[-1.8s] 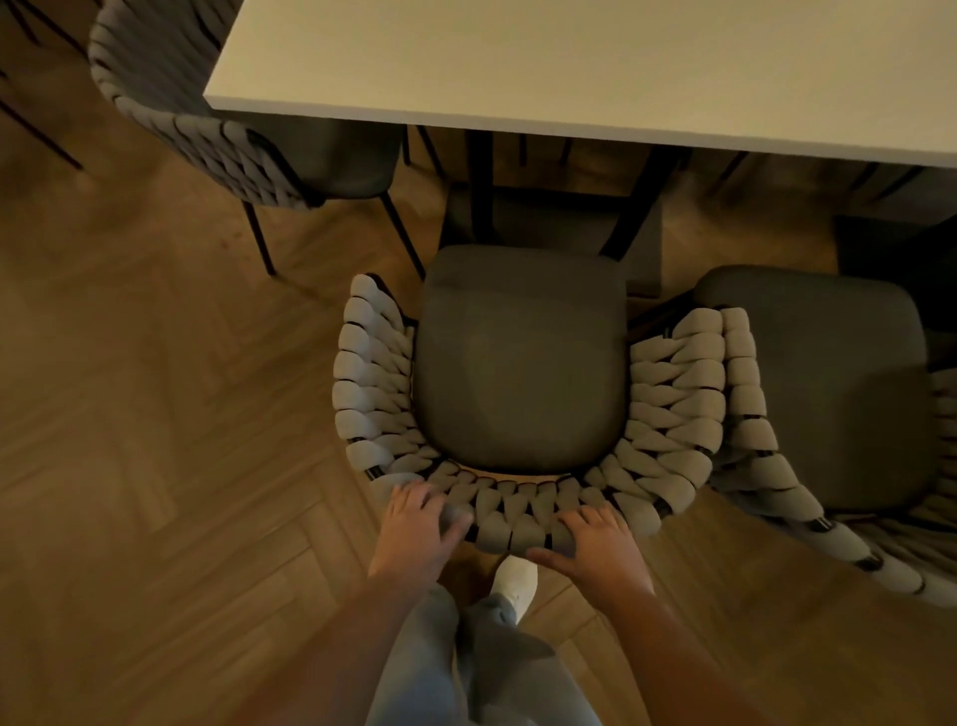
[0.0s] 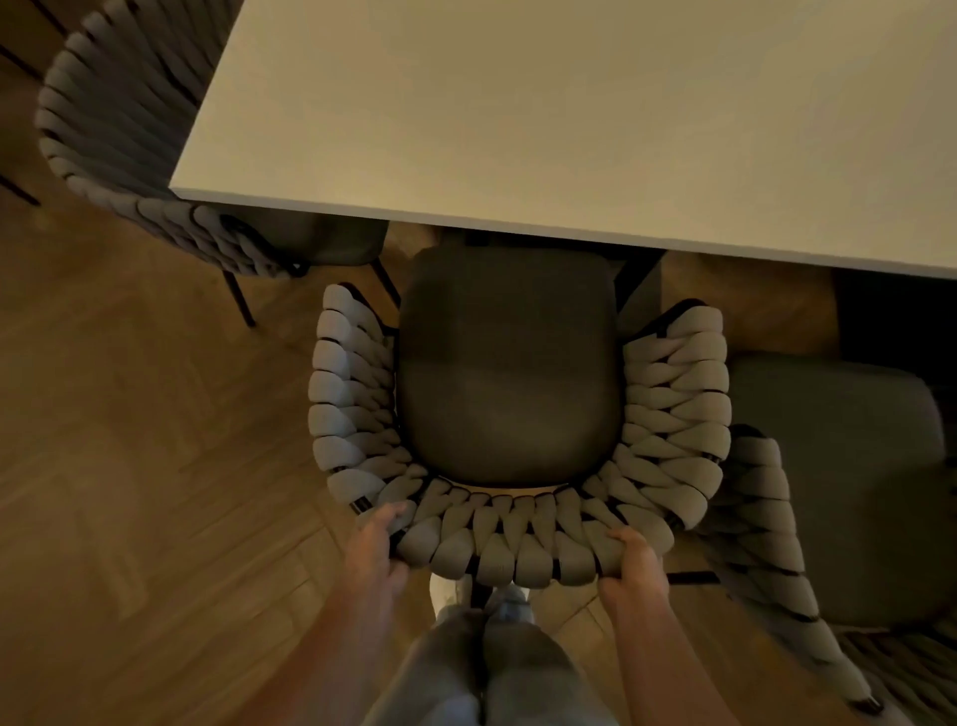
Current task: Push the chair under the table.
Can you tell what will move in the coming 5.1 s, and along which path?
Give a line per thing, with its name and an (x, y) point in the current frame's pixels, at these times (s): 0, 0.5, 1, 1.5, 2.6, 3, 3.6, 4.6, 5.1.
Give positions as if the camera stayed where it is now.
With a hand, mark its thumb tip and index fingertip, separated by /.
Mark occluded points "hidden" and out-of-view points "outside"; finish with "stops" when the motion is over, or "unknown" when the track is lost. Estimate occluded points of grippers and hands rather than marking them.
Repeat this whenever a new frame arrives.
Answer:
woven chair with gray seat: (511, 407) (496, 367) (472, 343) (465, 348) (461, 335) stops
woven chair with gray seat: (845, 516) (845, 516) (845, 516) (845, 516) (845, 516) (845, 516) (845, 516) (870, 542) (853, 521)
left hand: (405, 508)/(402, 506) (391, 440)/(391, 441) (360, 390)/(357, 394) (354, 390)/(353, 399) (579, 453)/(576, 444) (812, 615)/(805, 608) outside (954, 713)/(884, 703) (895, 675)/(840, 652)
right hand: (603, 528)/(621, 530) (578, 457)/(603, 460) (529, 419)/(557, 423) (523, 422)/(544, 433) (742, 513)/(732, 514) outside outside outside outside

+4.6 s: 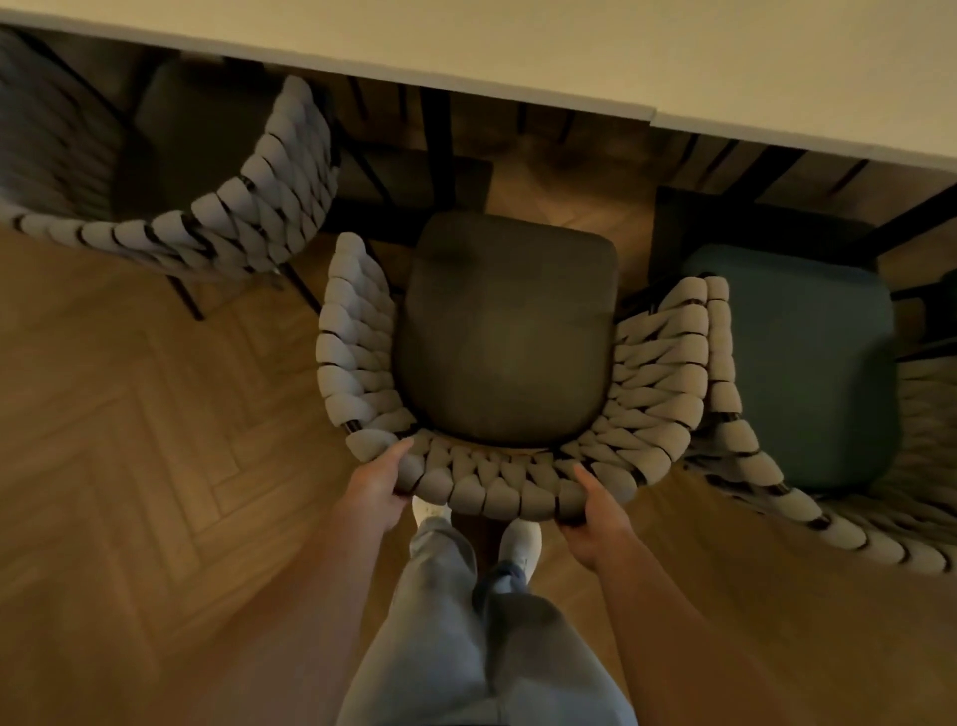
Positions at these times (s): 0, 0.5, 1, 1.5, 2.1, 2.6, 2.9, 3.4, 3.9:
woven chair with gray seat: (505, 367) (492, 350) (474, 328) (472, 290) (468, 251) (467, 237) (464, 236) (463, 220) (454, 207)
left hand: (416, 439)/(399, 450) (396, 419)/(385, 415) (374, 391)/(367, 382) (365, 333)/(357, 337) (373, 278)/(368, 283) (375, 248)/(371, 256) (373, 249)/(370, 257) (361, 243)/(360, 253) (436, 242)/(443, 250)
right hand: (571, 465)/(575, 482) (533, 444)/(541, 443) (512, 411)/(522, 409) (501, 359)/(514, 363) (506, 292)/(518, 299) (504, 260)/(514, 272) (501, 259)/(508, 272) (509, 249)/(507, 264) (587, 321)/(583, 339)

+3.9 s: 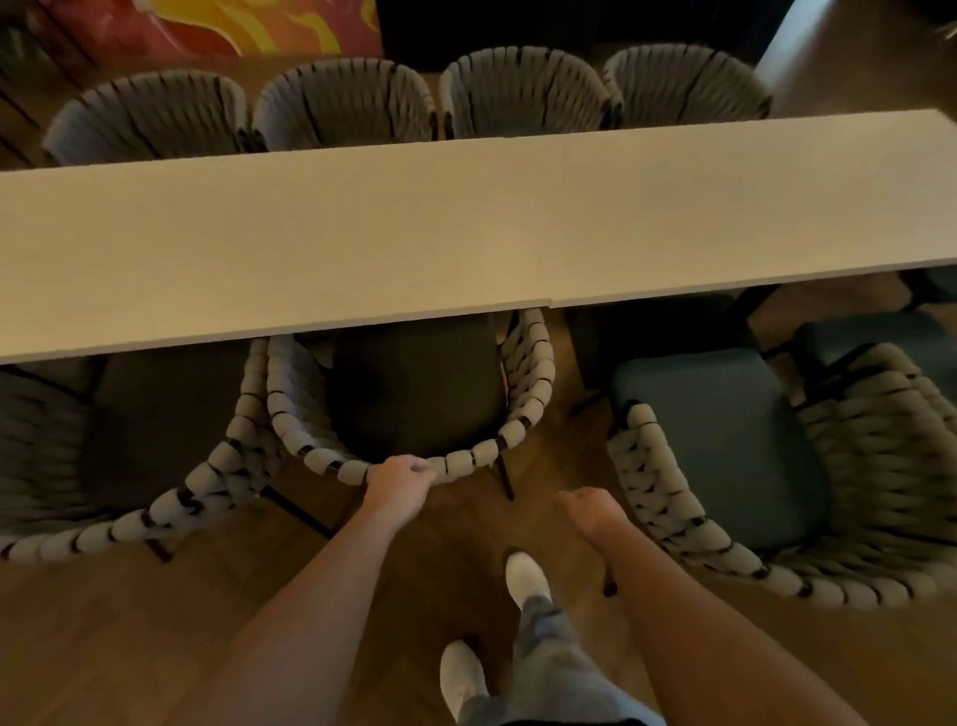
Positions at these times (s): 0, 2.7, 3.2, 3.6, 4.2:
woven chair with teal seat: (763, 464) (715, 475) (701, 438) (675, 414) (652, 390)
left hand: (431, 471)/(436, 471) (766, 550)/(739, 546) (725, 501)/(713, 496) (684, 461)/(674, 458) (638, 418)/(628, 420)
right hand: (568, 496)/(568, 508) (899, 534)/(906, 556) (893, 473)/(894, 476) (840, 436)/(843, 442) (787, 400)/(790, 400)

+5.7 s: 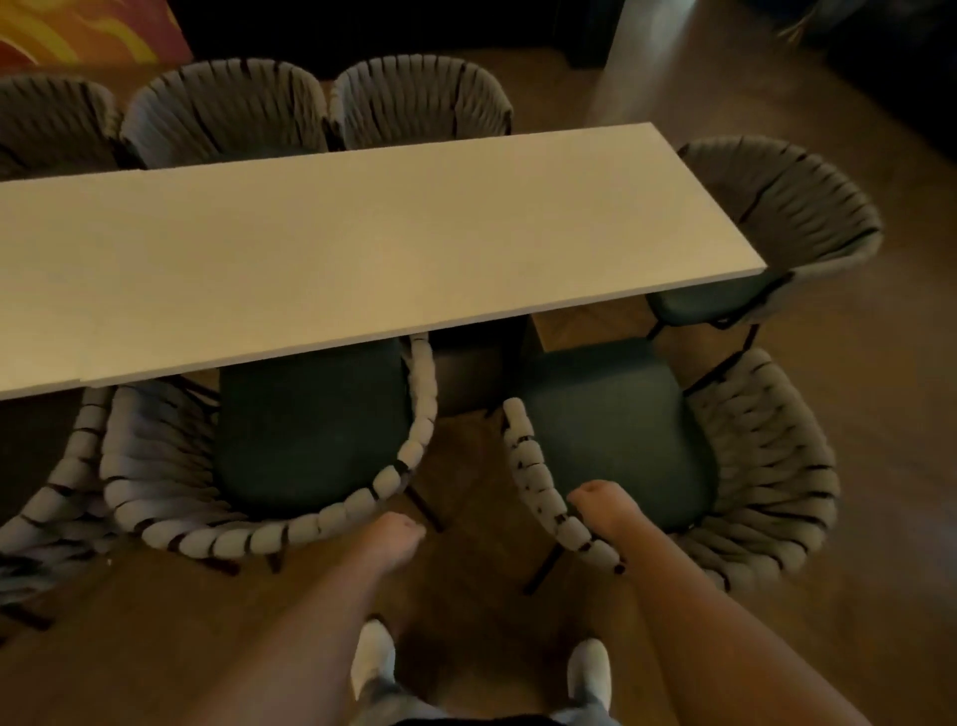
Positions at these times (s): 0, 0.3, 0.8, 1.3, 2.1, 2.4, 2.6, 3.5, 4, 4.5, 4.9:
woven chair with teal seat: (658, 457) (658, 457) (658, 457) (639, 464) (643, 457) (635, 452) (624, 443) (622, 424) (591, 396) (576, 387) (569, 390)
left hand: (416, 533)/(418, 543) (554, 543)/(564, 552) (612, 540)/(598, 553) (625, 557)/(602, 571) (636, 559)/(619, 557) (647, 554)/(635, 546) (637, 537)/(625, 533) (613, 507)/(593, 507) (561, 465)/(545, 460) (532, 441)/(523, 439) (527, 447)/(522, 451)
right hand: (579, 492)/(577, 497) (708, 511)/(701, 515) (813, 537)/(809, 543) (803, 521)/(805, 538) (794, 524)/(792, 530) (786, 510)/(781, 512) (768, 487)/(765, 493) (755, 458)/(752, 464) (697, 434)/(702, 445) (673, 414)/(681, 425) (674, 406)/(678, 420)

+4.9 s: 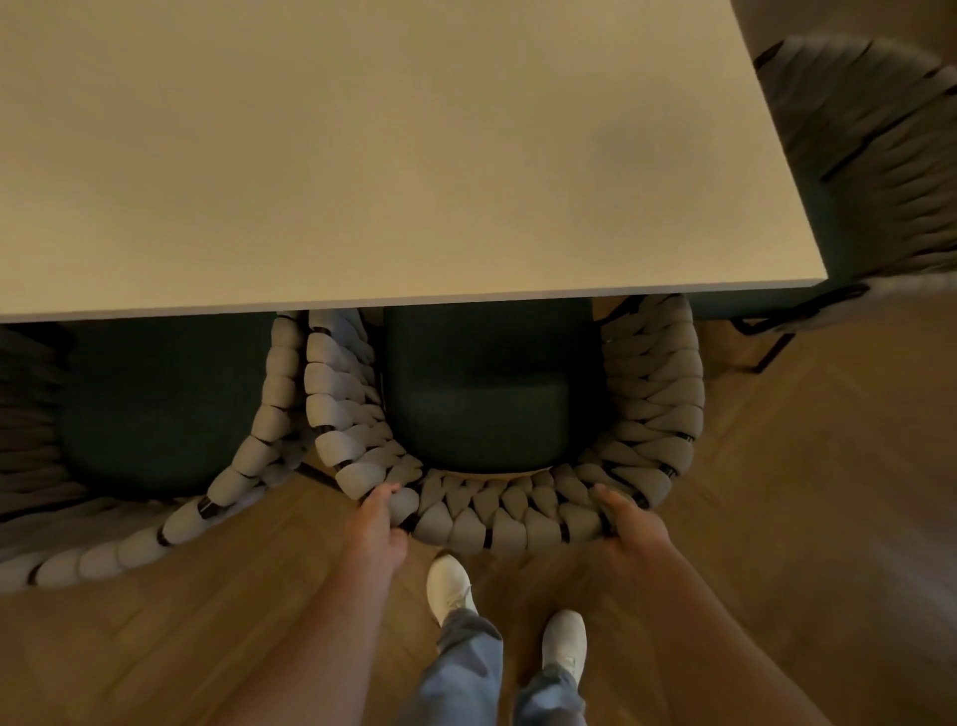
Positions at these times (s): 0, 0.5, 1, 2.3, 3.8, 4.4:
woven chair with teal seat: (490, 407) (494, 410) (561, 436) stops
woven chair with teal seat: (852, 210) (852, 210) (852, 210) (852, 210) (852, 210) (841, 191)
left hand: (397, 491)/(398, 487) (387, 506)/(376, 519) (544, 474)/(530, 501) (930, 169)/(914, 186) outside outside
right hand: (600, 487)/(609, 497) (612, 500)/(608, 514) (714, 496)/(706, 517) outside outside outside

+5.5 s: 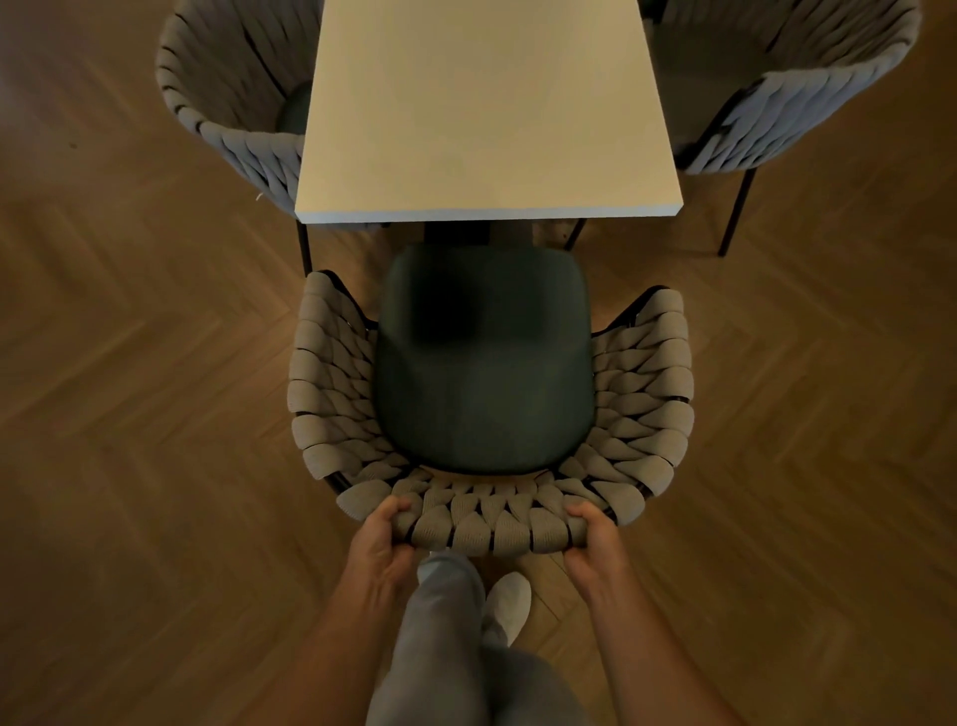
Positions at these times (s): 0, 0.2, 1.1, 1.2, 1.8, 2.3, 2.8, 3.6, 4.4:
woven chair with teal seat: (487, 389) (487, 370) (481, 324) (480, 326) (493, 320) (503, 318) (519, 299) (581, 296) hidden
left hand: (416, 503)/(411, 494) (417, 479)/(410, 473) (417, 424)/(417, 425) (414, 426)/(414, 428) (421, 425)/(420, 429) (427, 417)/(420, 424) (430, 416)/(424, 435) (741, 285)/(732, 306) outside/(846, 18)
right hand: (563, 509)/(568, 491) (560, 482)/(570, 468) (553, 416)/(561, 411) (548, 425)/(556, 422) (563, 420)/(571, 423) (577, 405)/(584, 407) (610, 402)/(607, 427) (863, 294)/(848, 321) outside

